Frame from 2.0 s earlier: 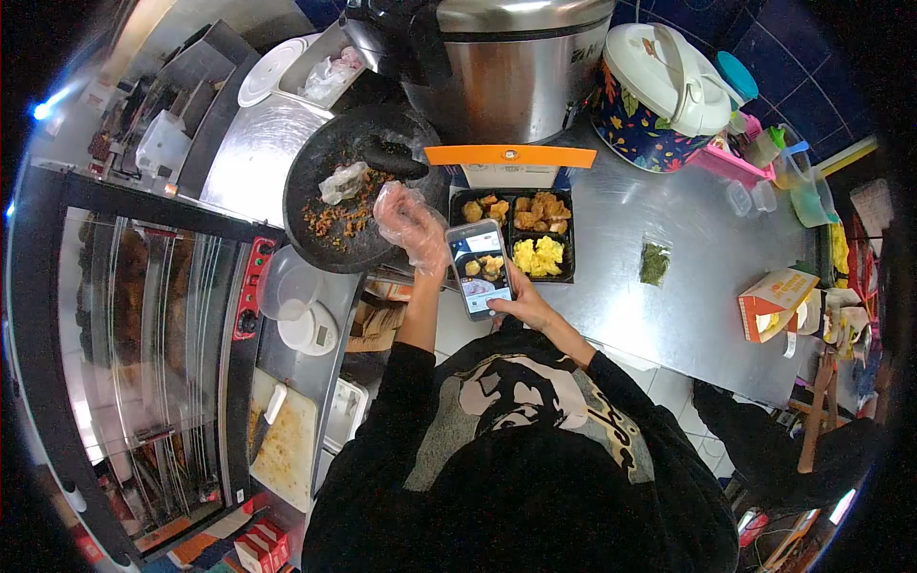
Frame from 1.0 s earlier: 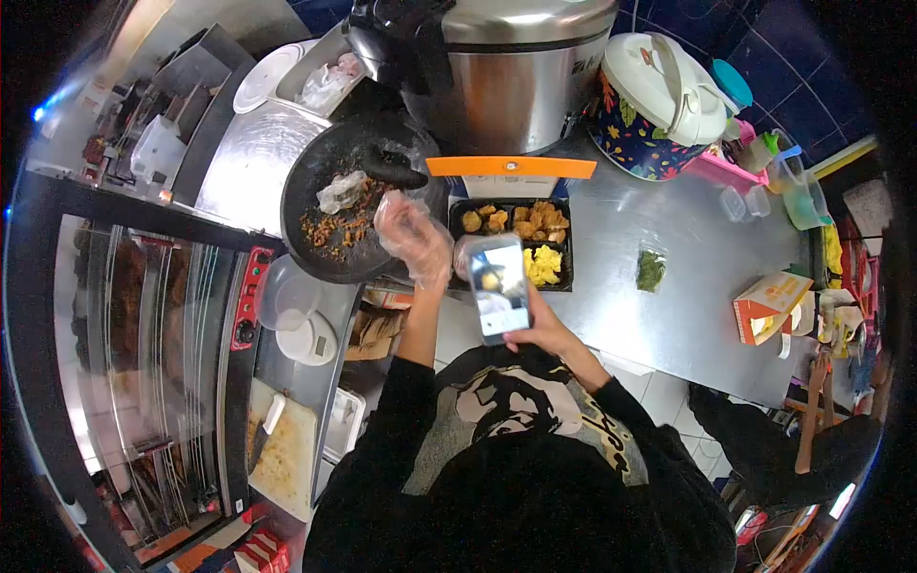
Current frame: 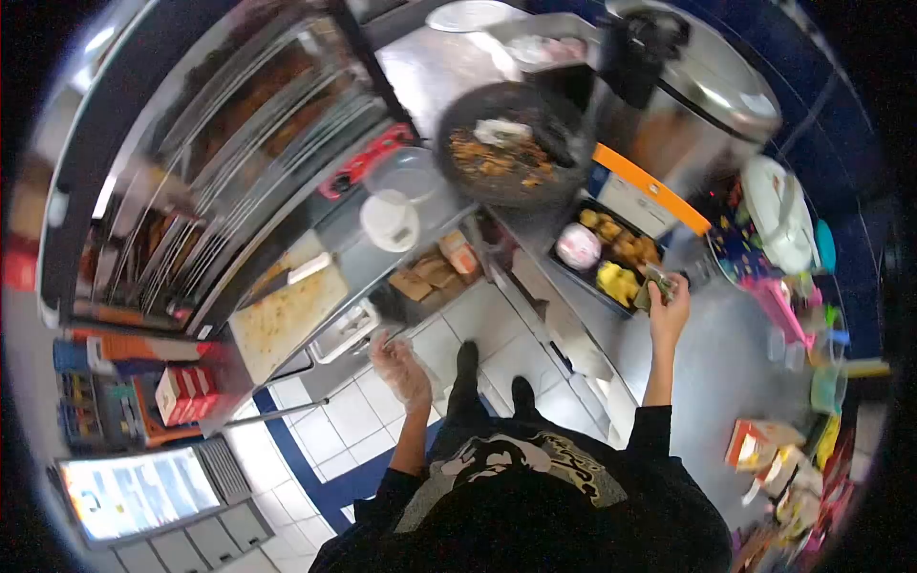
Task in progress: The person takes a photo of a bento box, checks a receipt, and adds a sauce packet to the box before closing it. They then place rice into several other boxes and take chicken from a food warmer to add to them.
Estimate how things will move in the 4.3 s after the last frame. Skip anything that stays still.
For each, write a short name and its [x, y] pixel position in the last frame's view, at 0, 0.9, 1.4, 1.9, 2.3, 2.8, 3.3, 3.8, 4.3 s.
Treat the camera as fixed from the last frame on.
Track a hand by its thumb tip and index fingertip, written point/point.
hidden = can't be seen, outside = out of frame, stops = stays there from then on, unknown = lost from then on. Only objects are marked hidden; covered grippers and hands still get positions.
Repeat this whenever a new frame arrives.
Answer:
white order receipt: hidden [59, 197] [77, 257] [109, 218] [141, 212] [150, 221] [151, 229] [195, 235] [711, 398]
sliding glass warmer door: [165, 236] [165, 236] [216, 114] [188, 200] [166, 211] [149, 233] [110, 236] [307, 218] [307, 218]
left hand: [404, 341]/[390, 332] [211, 380]/[202, 381] [188, 194]/[157, 199] [145, 259]/[122, 301] [138, 280]/[121, 322] [136, 308]/[133, 342] [128, 310]/[125, 358] [151, 287]/[137, 307] [522, 262]/[517, 245]
right hand: [656, 288]/[678, 276] [56, 191]/[54, 164] [85, 262]/[72, 243] [128, 237]/[98, 205] [163, 258]/[131, 197] [170, 278]/[144, 207] [171, 290]/[143, 218] [227, 317]/[181, 225] [657, 463]/[751, 408]

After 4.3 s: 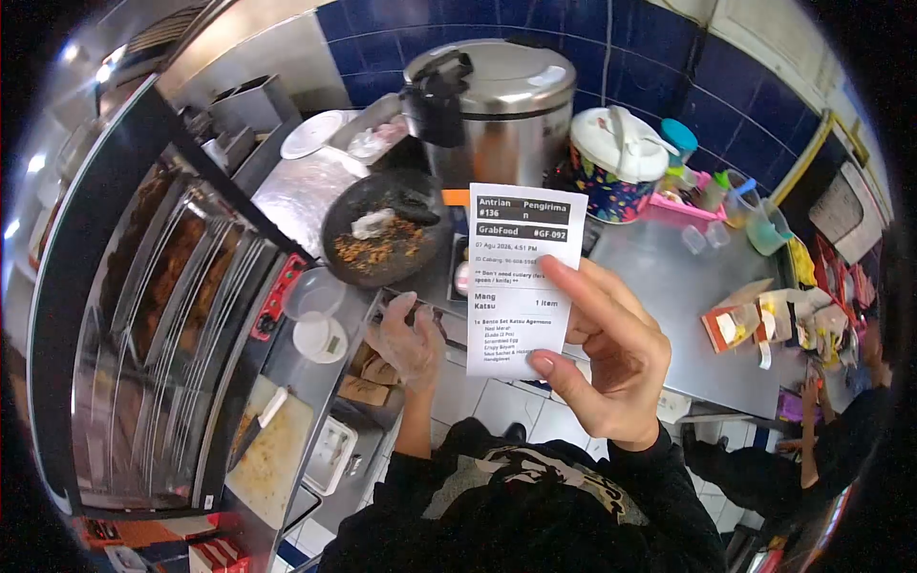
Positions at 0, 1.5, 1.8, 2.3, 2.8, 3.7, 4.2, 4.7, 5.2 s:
white order receipt: [521, 281] [610, 175] [610, 177] [603, 182] [593, 187] [587, 196] [587, 201] [578, 205] [578, 202]
left hand: [420, 310]/[409, 300] [483, 232]/[478, 235] [477, 236]/[470, 235] [475, 242]/[477, 238] [471, 253]/[474, 249] [481, 269]/[481, 259] [479, 272]/[476, 267] [472, 275]/[469, 270] [482, 277]/[481, 266]
right hand: [538, 352]/[546, 262] [623, 210]/[629, 152] [622, 214]/[628, 154] [618, 221]/[623, 157] [608, 228]/[614, 163] [601, 237]/[608, 173] [600, 247]/[609, 179] [589, 250]/[596, 179] [591, 244]/[597, 176]

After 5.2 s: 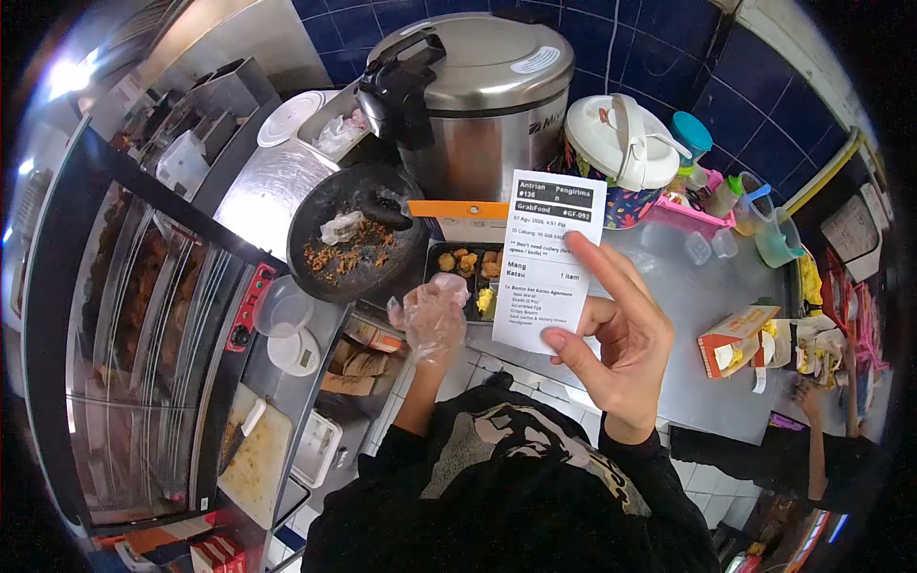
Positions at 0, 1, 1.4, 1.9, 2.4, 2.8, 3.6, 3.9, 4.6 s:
smartphone: hidden hidden hidden [589, 258] [589, 258] [589, 258] [668, 286] [715, 309] hidden
white order receipt: [547, 261] [551, 257] [561, 251] [596, 354] [562, 357] [551, 353] stops
bento box with orange lid flap: [474, 281] [474, 281] [474, 281] [474, 281] [474, 281] [519, 292] stops
left hand: [451, 300]/[450, 288] [459, 300]/[445, 262] [433, 284]/[416, 262] [475, 279]/[468, 262] [511, 330]/[513, 319] [511, 332]/[515, 320] [558, 304]/[560, 292] [677, 432]/[686, 423] [696, 480]/[692, 477]
right hand: [553, 330]/[573, 236] [554, 323]/[577, 232] [566, 308]/[588, 223] [600, 356]/[608, 341] [571, 364]/[585, 339] [572, 346]/[591, 323] [651, 300]/[672, 283] [684, 446]/[695, 429] [789, 509]/[794, 501]

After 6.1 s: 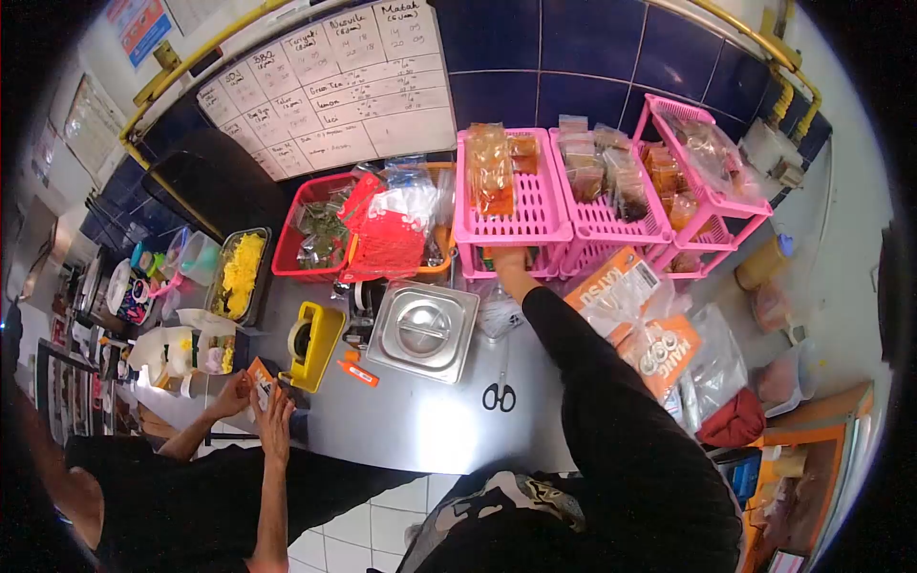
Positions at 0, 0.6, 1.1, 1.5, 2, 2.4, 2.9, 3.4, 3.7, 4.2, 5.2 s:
orange and green sauce sachet: hidden [582, 194] [524, 508] outside outside [156, 558] [116, 437] [117, 373] [114, 374] hidden hidden
small brown sauce packet: hidden hidden hidden hidden outside outside [114, 451] [117, 423] [120, 408] [124, 387] [118, 377]
left hand: [423, 493]/[425, 495] [474, 551]/[478, 552] outside outside outside outside [109, 445]/[109, 445] [125, 387]/[122, 379] stops
right hand: [494, 251]/[499, 246] [592, 183]/[581, 177] [546, 495]/[539, 482] outside outside [155, 555]/[159, 558] [115, 436]/[115, 431] [117, 374]/[118, 371] [114, 374]/[114, 372] [125, 384]/[125, 381] [118, 379]/[117, 374]

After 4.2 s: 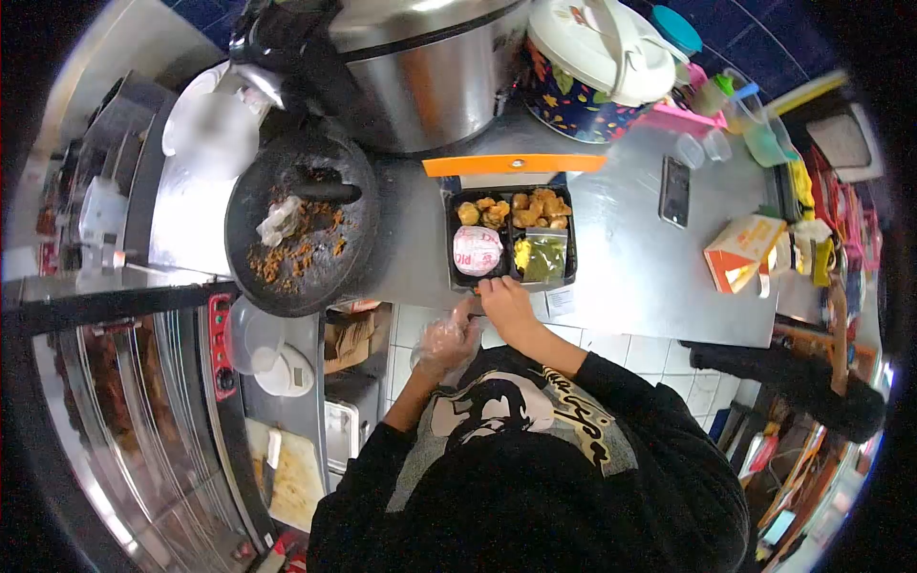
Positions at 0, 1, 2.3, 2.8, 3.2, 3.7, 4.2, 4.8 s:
clear packet of green flakes: [545, 254] [545, 254] [545, 254] [550, 253] [550, 258] [563, 262] hidden hidden
small brown sauce packet: [474, 305] [568, 287] [553, 273] hidden hidden hidden hidden hidden
left hand: [471, 320]/[466, 302] [521, 312]/[526, 287] [527, 294]/[532, 266] [537, 256]/[525, 228] [546, 250]/[533, 226] [549, 264]/[555, 245] [615, 254]/[603, 231] [662, 306]/[653, 295]
right hand: [490, 298]/[487, 288] [558, 291]/[565, 276] [550, 271]/[555, 255] [558, 261]/[564, 252] [546, 268]/[553, 246] [591, 265]/[601, 247] [801, 312]/[803, 308] [811, 276]/[813, 275]

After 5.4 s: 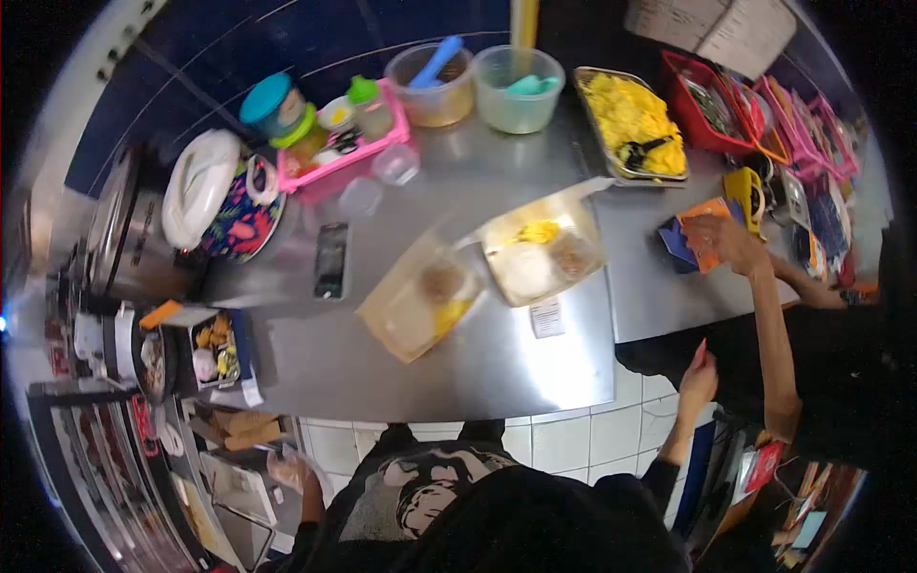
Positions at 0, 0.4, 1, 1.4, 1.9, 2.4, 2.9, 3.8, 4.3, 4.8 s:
orange highlighter: [699, 354] [284, 445] [226, 401] [220, 401] [225, 401] [222, 402] [230, 400] [222, 402] [234, 402] [227, 403]
left hand: [285, 446]/[276, 442] [258, 415]/[248, 411] [260, 425]/[254, 417] [257, 423]/[255, 416] [255, 424]/[254, 415] [254, 425]/[253, 416] [250, 425]/[248, 418] stops
right hand: [701, 343]/[701, 353] [315, 424]/[312, 412] [251, 389]/[254, 384] [244, 389]/[249, 384] [249, 395]/[253, 386] [249, 394]/[251, 388] [255, 393]/[259, 389] [249, 394]/[252, 392] [258, 393]/[262, 388] [252, 396]/[256, 393]

